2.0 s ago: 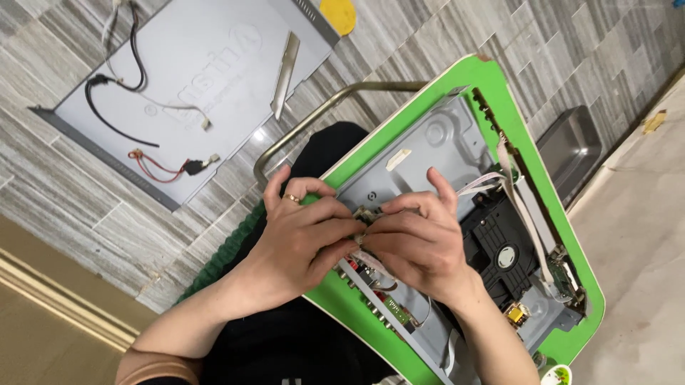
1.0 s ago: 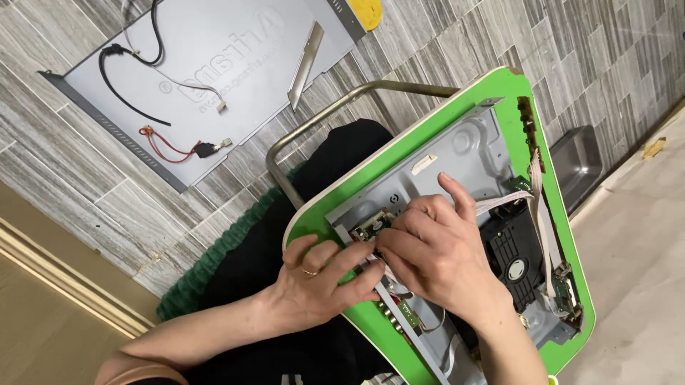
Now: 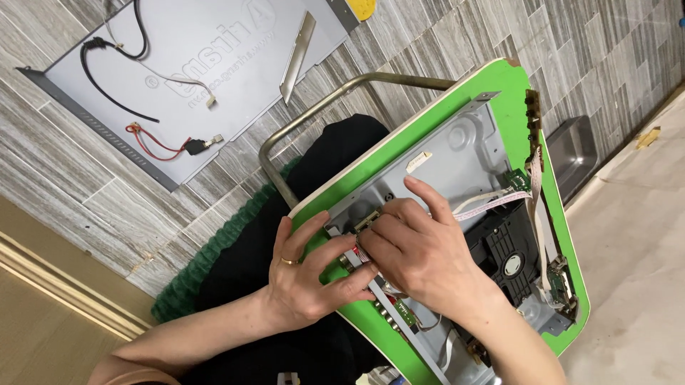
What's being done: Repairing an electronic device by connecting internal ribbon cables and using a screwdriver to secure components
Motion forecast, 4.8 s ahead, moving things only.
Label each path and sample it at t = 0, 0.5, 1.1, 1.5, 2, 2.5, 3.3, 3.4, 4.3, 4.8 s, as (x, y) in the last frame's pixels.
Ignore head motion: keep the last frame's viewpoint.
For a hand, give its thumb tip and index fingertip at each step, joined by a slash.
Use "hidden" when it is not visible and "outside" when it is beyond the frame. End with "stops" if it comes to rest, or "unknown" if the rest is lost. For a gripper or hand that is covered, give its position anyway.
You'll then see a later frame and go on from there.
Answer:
pink and white ribbon cable bundle: (464, 212) (475, 204) (465, 207) (477, 201) (473, 207) (494, 202) (478, 206) (475, 207) (459, 212) (452, 210)
left hand: (386, 294)/(372, 268) (379, 300)/(377, 265) (359, 277)/(374, 266) (371, 303)/(372, 265) (380, 227)/(384, 228) (378, 222)/(380, 217) (322, 262)/(367, 256) (331, 261)/(367, 255) (335, 259)/(359, 259) (357, 262)/(359, 261)
right hand: (364, 238)/(368, 238) (375, 245)/(375, 240) (368, 243)/(375, 241) (371, 238)/(376, 240) (388, 240)/(389, 235) (391, 227)/(388, 224) (371, 237)/(389, 245) (367, 241)/(388, 246) (361, 237)/(371, 244) (356, 255)/(358, 240)

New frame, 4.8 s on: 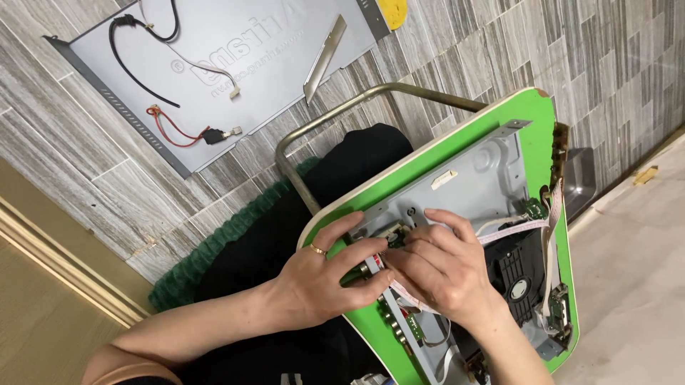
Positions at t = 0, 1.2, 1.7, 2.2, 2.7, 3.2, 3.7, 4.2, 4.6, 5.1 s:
pink and white ribbon cable bundle: (487, 235) (504, 220) (506, 223) (497, 227) (500, 226) (473, 227) (480, 227) (479, 248) stops
left hand: (382, 274)/(387, 274) (371, 273)/(388, 273) (362, 276)/(391, 272) (360, 281)/(393, 276) (369, 279)/(389, 275) (384, 282)/(392, 279) (392, 297)/(404, 276) (423, 283)/(425, 266) (416, 252)/(426, 241) (427, 241)/(432, 227)
right hand: (387, 269)/(387, 253) (402, 235)/(404, 240) (405, 230)/(414, 246) (415, 237)/(415, 243) (415, 232)/(413, 240) (395, 233)/(390, 246) (396, 259)/(409, 231) (506, 381)/(512, 357) outside outside

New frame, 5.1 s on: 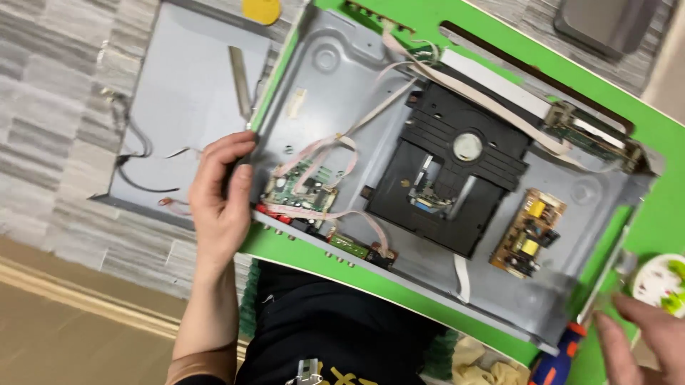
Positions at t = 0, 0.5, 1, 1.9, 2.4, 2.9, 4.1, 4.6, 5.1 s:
black power cord bundled with white ribbon cable: (126, 155) (126, 155) (126, 155) (126, 155) (126, 155) (126, 155) (132, 153) (107, 151) outside
left hand: (244, 162)/(253, 149) (230, 174)/(237, 143) (241, 194)/(272, 190) (289, 241)/(316, 205) (34, 206)/(46, 194) (222, 213)/(223, 209) (159, 165)/(136, 144) (90, 135)/(83, 127) outside
right hand: (601, 318)/(615, 299) outside (468, 331)/(473, 313) (359, 281)/(366, 252) (369, 290)/(375, 278) (383, 280)/(388, 258) (383, 261)/(385, 242) (379, 269)/(379, 258) (399, 322)/(399, 311)

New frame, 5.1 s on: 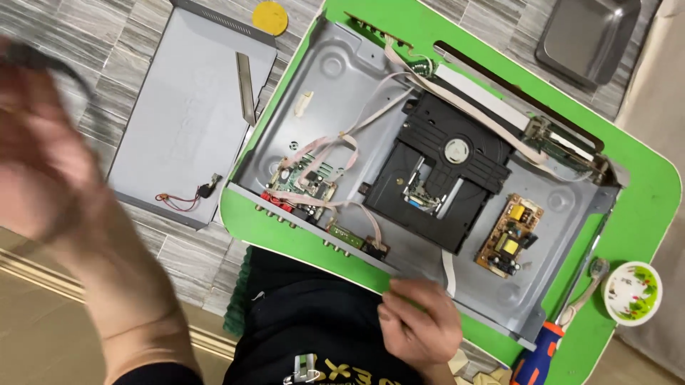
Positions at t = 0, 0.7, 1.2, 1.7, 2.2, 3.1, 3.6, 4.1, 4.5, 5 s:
black power cord bundled with white ribbon cable: (30, 58) (406, 283) (461, 320) (492, 338) (447, 351) (456, 382) (469, 372) (475, 344) (485, 334) (533, 327)
left hand: outside (339, 226)/(339, 215) (385, 255)/(383, 247) (374, 258)/(389, 208) (380, 252)/(391, 264) (360, 276)/(370, 270) (365, 263)/(376, 256) (365, 242)/(367, 242) (326, 216)/(327, 209) (396, 250)/(394, 246)
right hand: (385, 308)/(385, 299) (497, 322)/(499, 321) (424, 306)/(428, 281) (473, 310)/(468, 288) (449, 320)/(447, 314) (461, 344)/(457, 337) (476, 335)/(484, 324) (477, 316)/(487, 297) (491, 351)/(502, 338) (531, 379)/(534, 371)

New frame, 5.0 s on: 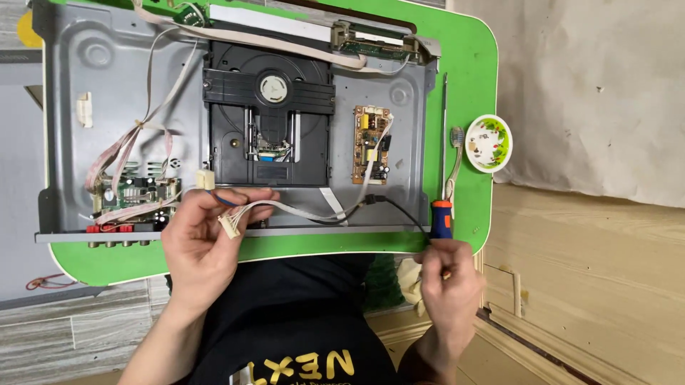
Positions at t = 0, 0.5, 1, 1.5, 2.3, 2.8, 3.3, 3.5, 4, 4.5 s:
black power cord bundled with white ribbon cable: (340, 216) (333, 207) (318, 215) (274, 205) (273, 203) (274, 193) (282, 186) (296, 198) (319, 212) (319, 212)
left hand: (242, 210)/(241, 207) (244, 200)/(232, 199) (245, 199)/(234, 189) (238, 218)/(222, 204) (143, 234)/(141, 234) (25, 229)/(34, 197) (44, 216)/(33, 198) (47, 214)/(31, 198) (33, 221)/(30, 201) (46, 224)/(37, 200)
right hand: (437, 252)/(437, 245) (407, 249)/(410, 246) (334, 241)/(334, 231) (254, 205)/(248, 209) (261, 196)/(249, 204) (267, 187)/(251, 189) (267, 180)/(250, 173) (272, 181)/(257, 174) (383, 151)/(371, 136) (411, 180)/(406, 172)

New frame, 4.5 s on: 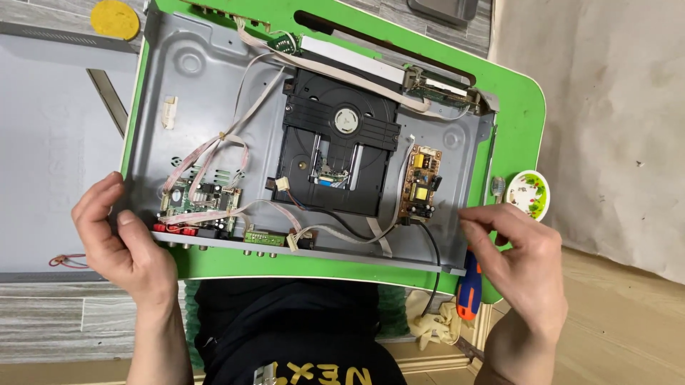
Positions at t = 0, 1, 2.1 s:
black power cord bundled with white ribbon cable: (369, 240) (314, 232) (372, 239)
left hand: (121, 214)/(119, 190) (133, 214)/(154, 203) (220, 219)/(222, 212)
right hand: (466, 224)/(462, 216) (301, 240)/(299, 229) (435, 221)/(429, 216)

